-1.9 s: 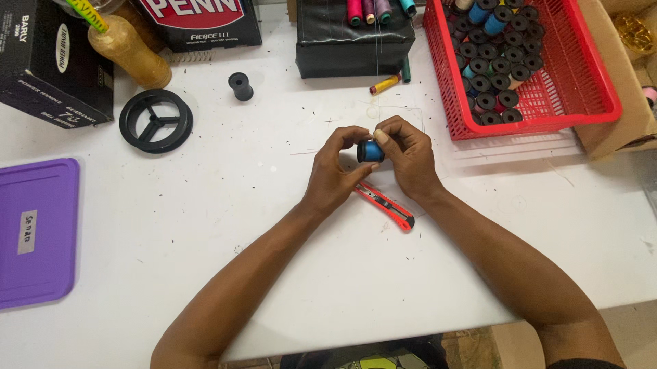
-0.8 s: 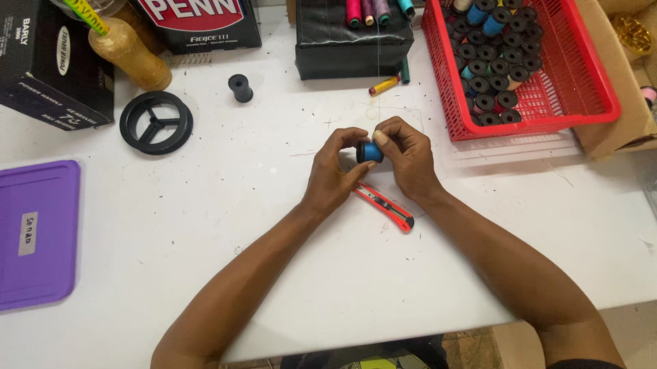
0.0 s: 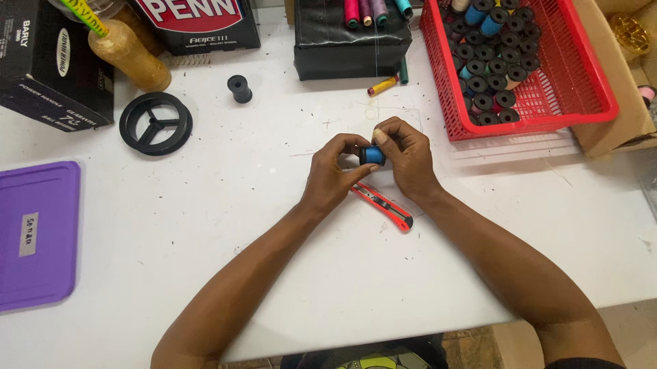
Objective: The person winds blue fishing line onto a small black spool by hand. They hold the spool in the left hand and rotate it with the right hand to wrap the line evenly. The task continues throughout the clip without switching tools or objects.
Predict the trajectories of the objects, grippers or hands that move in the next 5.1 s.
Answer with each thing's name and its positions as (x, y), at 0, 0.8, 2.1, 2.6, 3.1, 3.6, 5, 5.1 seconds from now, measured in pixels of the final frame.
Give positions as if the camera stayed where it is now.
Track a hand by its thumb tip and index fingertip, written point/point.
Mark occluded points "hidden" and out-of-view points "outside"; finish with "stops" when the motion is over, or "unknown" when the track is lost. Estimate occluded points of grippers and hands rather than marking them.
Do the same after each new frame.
left hand: (376, 168)/(366, 144) (372, 164)/(363, 134) (370, 161)/(364, 137) (372, 162)/(359, 132) (376, 162)/(361, 133) (373, 164)/(363, 136) stops

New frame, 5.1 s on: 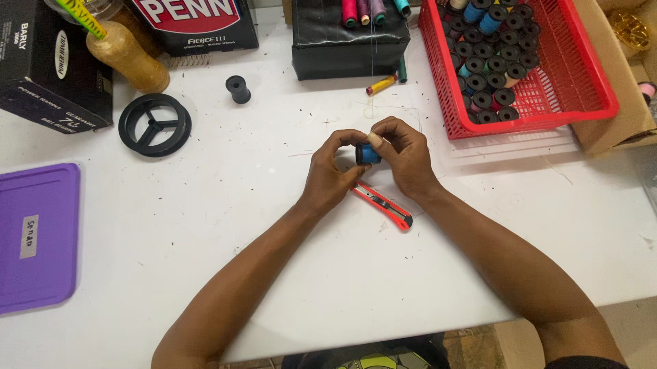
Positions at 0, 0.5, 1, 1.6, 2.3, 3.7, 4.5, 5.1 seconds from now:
right hand: (372, 136)/(372, 138) (374, 134)/(373, 142) (376, 132)/(373, 140) (375, 133)/(372, 142) (375, 132)/(373, 142) (402, 119)/(373, 134) (373, 134)/(371, 143) (375, 132)/(374, 141)

